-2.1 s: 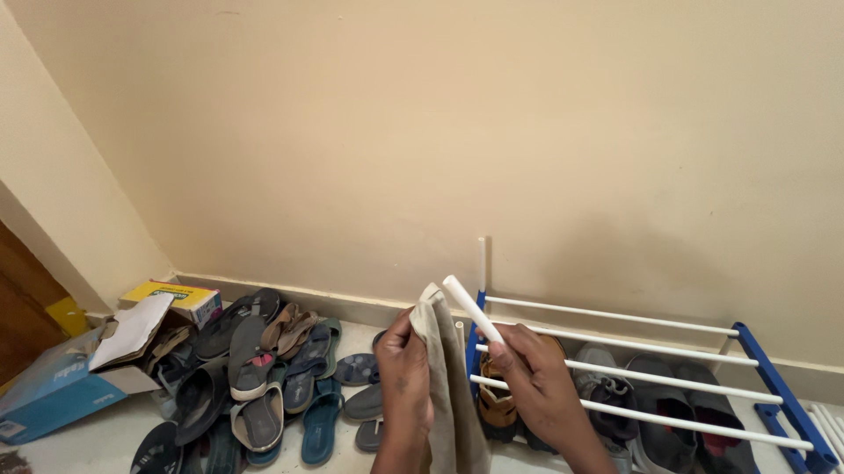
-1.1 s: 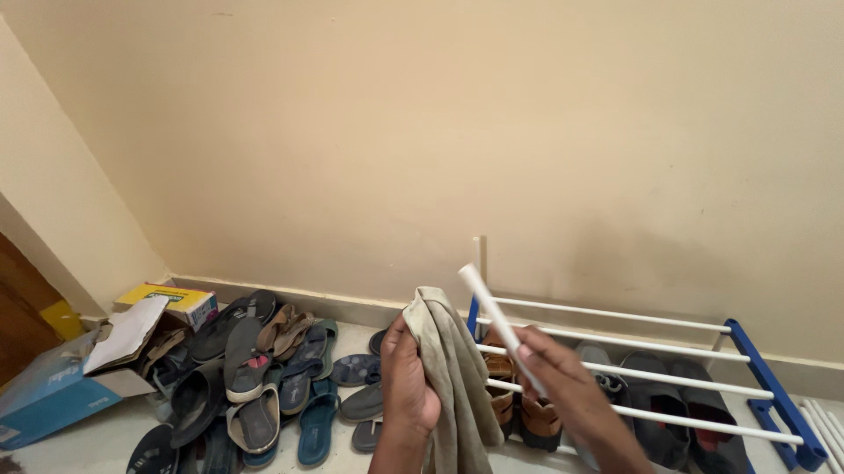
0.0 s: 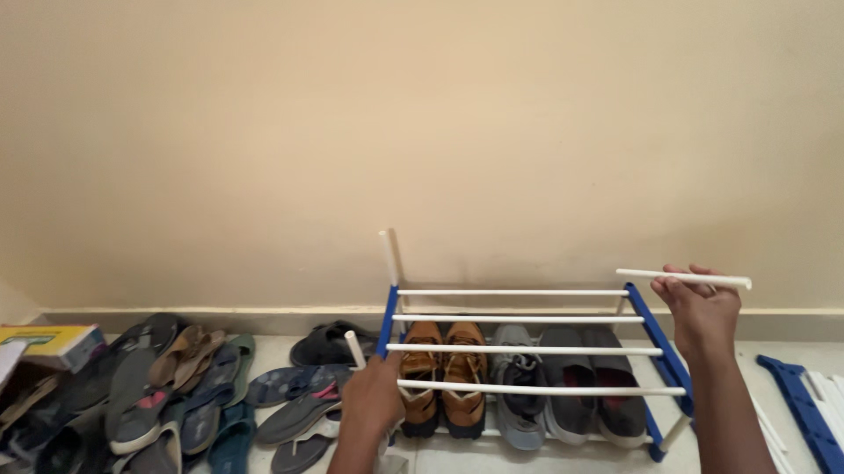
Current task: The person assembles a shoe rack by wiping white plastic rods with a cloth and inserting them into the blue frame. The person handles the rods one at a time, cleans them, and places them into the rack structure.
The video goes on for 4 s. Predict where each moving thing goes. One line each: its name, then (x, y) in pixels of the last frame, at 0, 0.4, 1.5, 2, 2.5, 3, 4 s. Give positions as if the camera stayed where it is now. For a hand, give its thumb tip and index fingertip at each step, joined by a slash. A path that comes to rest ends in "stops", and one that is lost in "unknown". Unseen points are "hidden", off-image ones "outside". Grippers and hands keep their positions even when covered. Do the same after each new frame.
short white plastic rod: (684, 278) (687, 261) (676, 268) (664, 257) (663, 260) (641, 251) (641, 251)
grey-beige cloth: (390, 458) (390, 441) (367, 414) stops
left hand: (396, 400)/(399, 354) (407, 392)/(410, 334) (393, 375)/(405, 328) stops
right hand: (679, 275)/(691, 267) (683, 256)/(688, 257) (643, 269)/(646, 274) (636, 268)/(643, 270) (637, 268)/(639, 269) (628, 270)/(636, 275) (632, 270)/(633, 268)

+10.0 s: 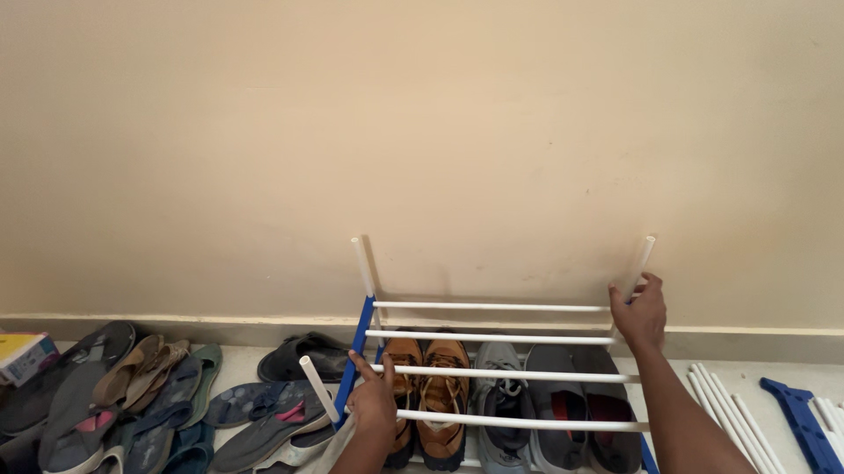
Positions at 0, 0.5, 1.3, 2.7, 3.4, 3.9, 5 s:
grey-beige cloth: (335, 449) (341, 450) (359, 465) (290, 372) (283, 397) stops
left hand: (368, 403)/(380, 350) (375, 402)/(380, 355) (337, 401)/(334, 382) (252, 396)/(217, 350) (480, 375)/(458, 311) (552, 400)/(527, 348) (550, 409)/(526, 362)
right hand: (610, 286)/(644, 276) (623, 287)/(644, 284) outside/(366, 406) (275, 377)/(279, 343) (507, 305)/(522, 270) (679, 343)/(711, 326) (749, 463)/(766, 445)

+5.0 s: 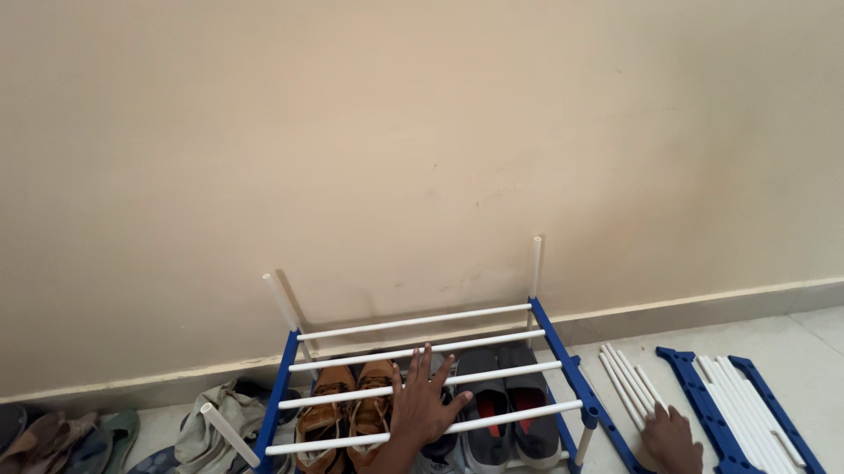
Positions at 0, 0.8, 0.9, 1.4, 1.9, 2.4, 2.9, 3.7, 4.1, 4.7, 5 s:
grey-beige cloth: (215, 429) (215, 429) (215, 429) (215, 429) (215, 429) (215, 429) (215, 429) (215, 429) (238, 433) (154, 446) (111, 466)
short white plastic rod: (651, 392) (659, 398) (658, 398) (662, 394) (640, 260) (475, 256) (267, 297) (60, 384) (77, 392) (41, 404) (28, 392)
left hand: (471, 395)/(450, 357) (472, 394)/(453, 359) (472, 394)/(453, 359) (471, 394)/(453, 360) (471, 392)/(453, 360) (427, 342)/(416, 330) (266, 320)/(263, 300) (74, 405)/(78, 379) (88, 415)/(94, 394) (111, 428)/(66, 418) (82, 405)/(57, 395)
right hand: (643, 410)/(655, 392) (678, 427)/(679, 429) (677, 425)/(677, 424) (676, 418)/(684, 434) (643, 304)/(639, 302) (493, 308)/(483, 305) (310, 353)/(300, 350) outside/(220, 463) outside/(250, 462) (156, 377)/(153, 371) (127, 343)/(120, 329)

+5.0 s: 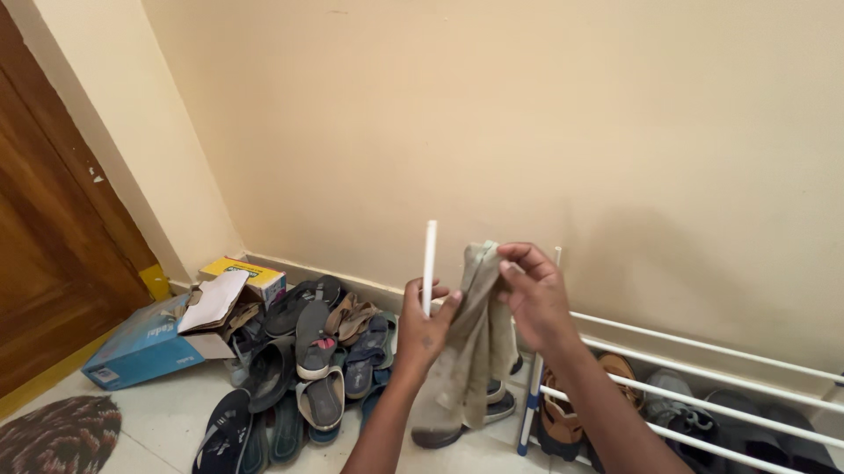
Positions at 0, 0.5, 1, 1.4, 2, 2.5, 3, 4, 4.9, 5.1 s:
grey-beige cloth: (472, 342) (531, 395) (541, 416) (603, 392) (594, 359) (615, 369) (650, 369) (668, 394) (698, 414) (698, 409)
short white plastic rod: (429, 273) (506, 276) (531, 287) (564, 299) (613, 334) (624, 340) (631, 384) (655, 391) hidden hidden
left hand: (458, 294)/(434, 281) (527, 321)/(507, 288) (528, 317)/(536, 316) (551, 322)/(564, 319) (576, 378)/(585, 341) (592, 387)/(594, 354) (613, 398)/(638, 408) (651, 406)/(655, 441) (666, 432)/(653, 469) (663, 427)/(668, 462)
right hand: (505, 264)/(503, 253) (577, 302)/(566, 285) (562, 363)/(574, 351) (608, 353)/(625, 337) (632, 321)/(626, 303) (655, 335)/(630, 321) (687, 323)/(657, 317) (718, 375)/(669, 354) (703, 374)/(687, 372) (718, 369)/(696, 381)

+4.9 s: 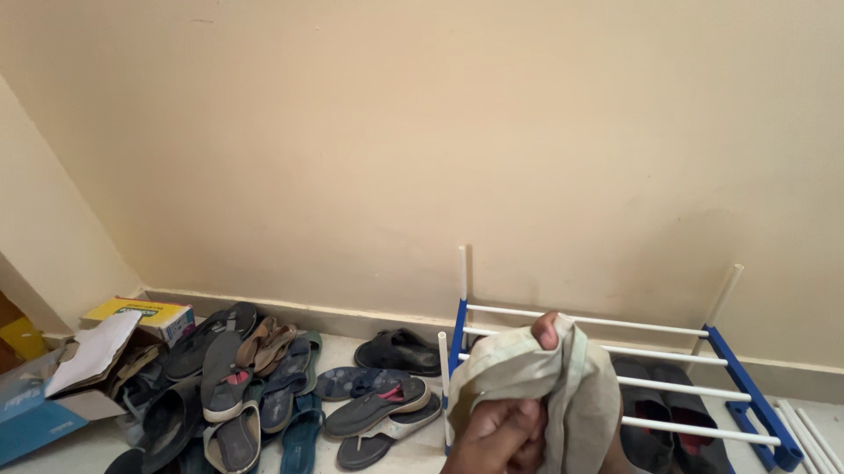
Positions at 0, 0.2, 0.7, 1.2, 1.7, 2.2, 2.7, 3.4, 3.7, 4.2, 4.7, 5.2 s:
grey-beige cloth: (547, 375) (546, 370) (558, 379) (541, 373) (548, 365) (540, 365) (539, 362) (510, 365) (524, 368) (525, 375) (538, 371) (548, 365)
short white plastic rod: hidden hidden hidden hidden hidden (530, 408) hidden hidden hidden hidden hidden (521, 372)
left hand: (537, 397)/(529, 432) (534, 392)/(540, 423) (548, 403)/(558, 428) (540, 398)/(534, 364) (549, 394)/(543, 355) (541, 412)/(555, 431) (524, 372)/(541, 385) (519, 380)/(512, 355) (532, 386)/(529, 353) (536, 387)/(531, 352) (530, 397)/(539, 382) (503, 374)/(520, 425)
right hand: (552, 339)/(541, 339) (560, 332)/(547, 346) (582, 347)/(564, 355) (581, 328)/(554, 345) (601, 331)/(569, 338) (526, 377)/(540, 327) (556, 334)/(532, 331) (559, 318)/(529, 325) (596, 328)/(558, 340) (581, 326)/(554, 345) (589, 340)/(550, 344) (593, 329)/(552, 289)

